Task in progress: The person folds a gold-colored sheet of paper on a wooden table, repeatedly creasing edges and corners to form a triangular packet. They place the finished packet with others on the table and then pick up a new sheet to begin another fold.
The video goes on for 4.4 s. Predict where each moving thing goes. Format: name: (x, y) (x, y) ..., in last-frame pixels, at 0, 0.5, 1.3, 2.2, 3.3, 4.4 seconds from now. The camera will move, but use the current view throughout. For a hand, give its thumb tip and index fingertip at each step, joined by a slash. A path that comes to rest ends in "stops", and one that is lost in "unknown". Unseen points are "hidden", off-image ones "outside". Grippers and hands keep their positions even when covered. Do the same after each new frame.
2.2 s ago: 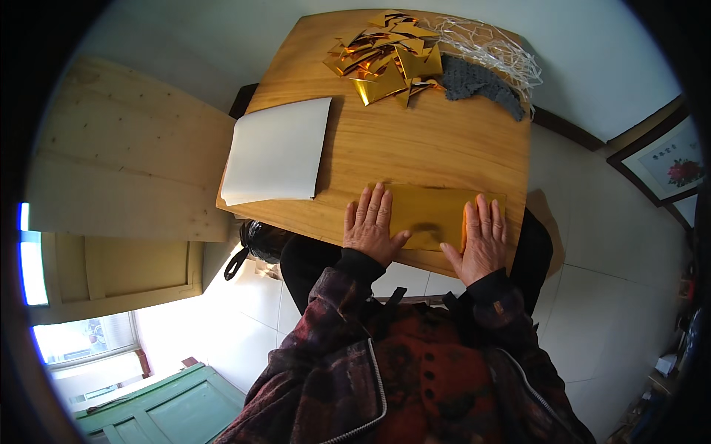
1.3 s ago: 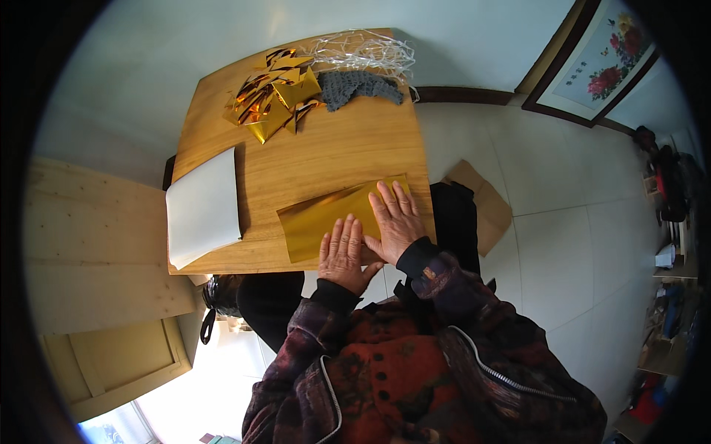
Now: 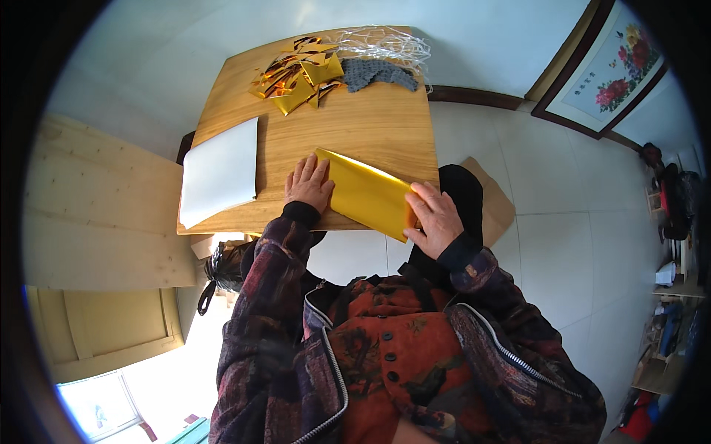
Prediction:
gold foil paper sheet: (367, 195) (357, 181) (360, 181) (364, 187) (358, 176) (358, 177)
left hand: (331, 184)/(323, 160) (369, 189)/(366, 157) (379, 239)/(381, 192) (372, 231)/(382, 210) (368, 199)/(362, 200) (370, 200)/(362, 201)
right hand: (410, 230)/(412, 196) (386, 220)/(389, 188) (380, 227)/(387, 188) (431, 216)/(426, 199) (424, 201)/(433, 200) (426, 198)/(433, 195)

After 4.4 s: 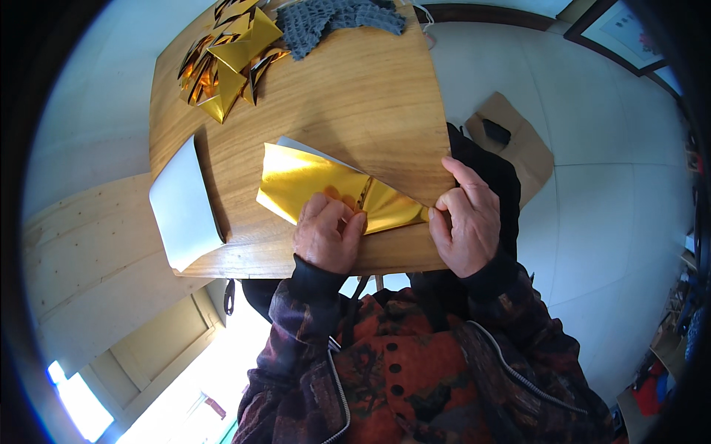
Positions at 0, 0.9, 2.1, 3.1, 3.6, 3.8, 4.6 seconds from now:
gold foil paper sheet: (336, 194) (338, 194) (329, 179) (338, 175) (334, 174) (332, 174) (342, 202)
left hand: (359, 218)/(348, 224) (355, 214)/(342, 218) (370, 257)/(361, 216) (360, 245)/(362, 211) (359, 248)/(357, 211) (345, 250)/(344, 217) (319, 189)/(306, 183)
right hand: (437, 210)/(447, 210) (367, 265)/(369, 209) (383, 240)/(378, 195) (463, 186)/(462, 152) (390, 254)/(373, 213) unknown

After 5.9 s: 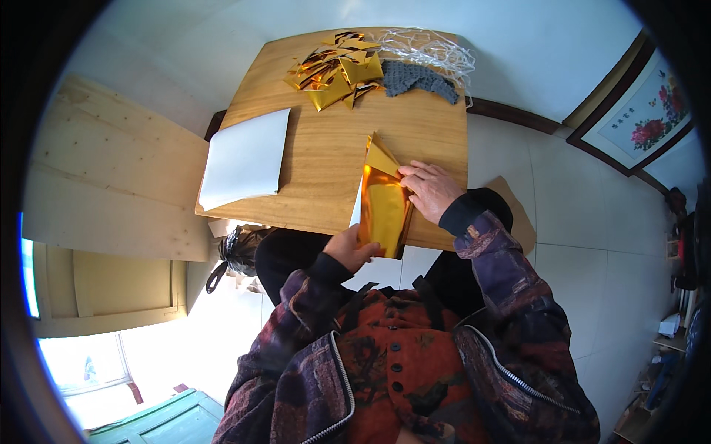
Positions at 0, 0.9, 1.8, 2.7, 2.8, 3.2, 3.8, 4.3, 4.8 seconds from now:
gold foil paper sheet: (384, 200) (380, 210) (404, 208) (413, 208) (413, 208) (411, 207) (410, 207) (412, 208) (398, 200)
left hand: (372, 243)/(361, 234) (379, 184)/(378, 166) (383, 203)/(388, 178) (399, 231)/(406, 193) (401, 237)/(409, 195) (399, 245)/(409, 199) (411, 254)/(422, 209) (378, 210)/(383, 180) (350, 172)/(344, 155)
right hand: (412, 197)/(405, 186) (405, 254)/(402, 245) (398, 211)/(397, 178) (438, 236)/(435, 207) (440, 236)/(435, 208) (441, 237)/(433, 208) (437, 238)/(437, 205) stops

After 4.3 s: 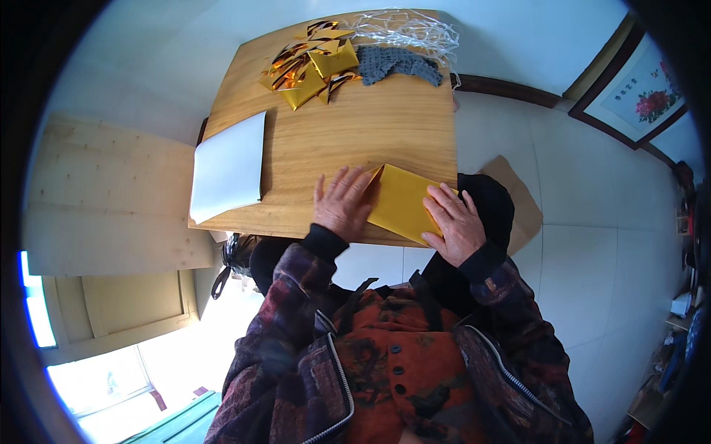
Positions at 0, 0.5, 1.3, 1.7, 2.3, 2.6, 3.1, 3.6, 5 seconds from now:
gold foil paper sheet: (400, 203) (386, 196) (388, 195) (388, 196) (386, 193) (387, 194) (388, 195) (381, 192) (392, 194)
left hand: (366, 208)/(367, 176) (334, 170)/(326, 153) (377, 204)/(367, 165) (374, 200)/(366, 164) (374, 206)/(369, 181) (373, 208)/(360, 180) (363, 203)/(353, 175) (423, 238)/(409, 190) (382, 191)/(357, 158)

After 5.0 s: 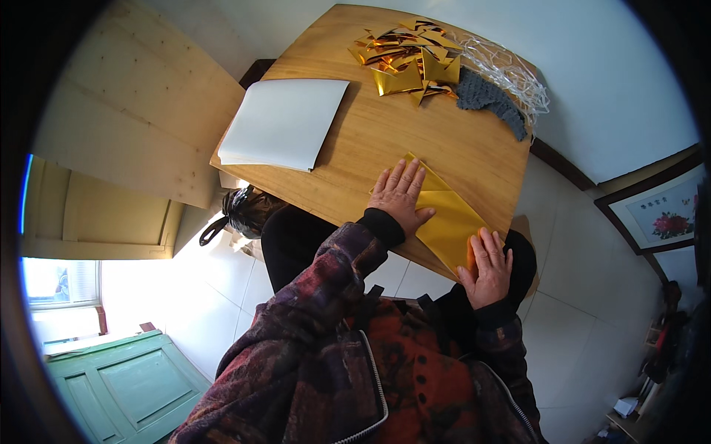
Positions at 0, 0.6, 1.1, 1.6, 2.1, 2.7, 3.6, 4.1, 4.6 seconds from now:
left hand: (431, 211)/(420, 170) (427, 204)/(425, 165) (413, 191)/(409, 155) (447, 231)/(456, 196) (448, 238)/(461, 205) (448, 236)/(456, 196) (391, 187)/(392, 158) (396, 181)/(403, 149) (409, 166)/(409, 157)
right hand: (461, 270)/(474, 238) (457, 267)/(472, 235) (454, 267)/(470, 236) (453, 266)/(469, 235) (513, 260)/(521, 245) (453, 236)/(459, 211) (438, 236)/(444, 208) (433, 239)/(429, 206) (431, 240)/(427, 208)

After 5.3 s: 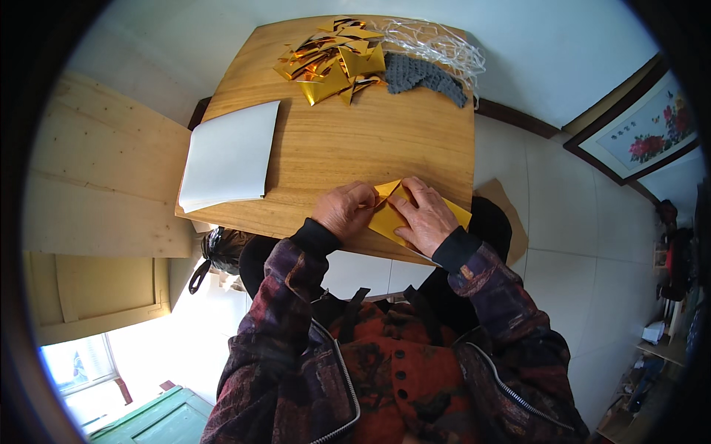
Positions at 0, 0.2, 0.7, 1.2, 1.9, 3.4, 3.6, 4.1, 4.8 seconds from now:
left hand: (372, 208)/(367, 204) (374, 213)/(369, 210) (376, 220)/(375, 214) (367, 234)/(373, 210) (354, 235)/(355, 203) (394, 224)/(386, 185) (369, 220)/(359, 183) (394, 231)/(383, 182) (390, 258)/(401, 209)
right hand: (397, 232)/(393, 199) (397, 231)/(395, 198) (398, 231)/(394, 195) (399, 232)/(392, 197) (405, 229)/(392, 198) (401, 228)/(393, 198) (397, 227)/(387, 195) (421, 205)/(422, 181) (436, 246)/(439, 226)

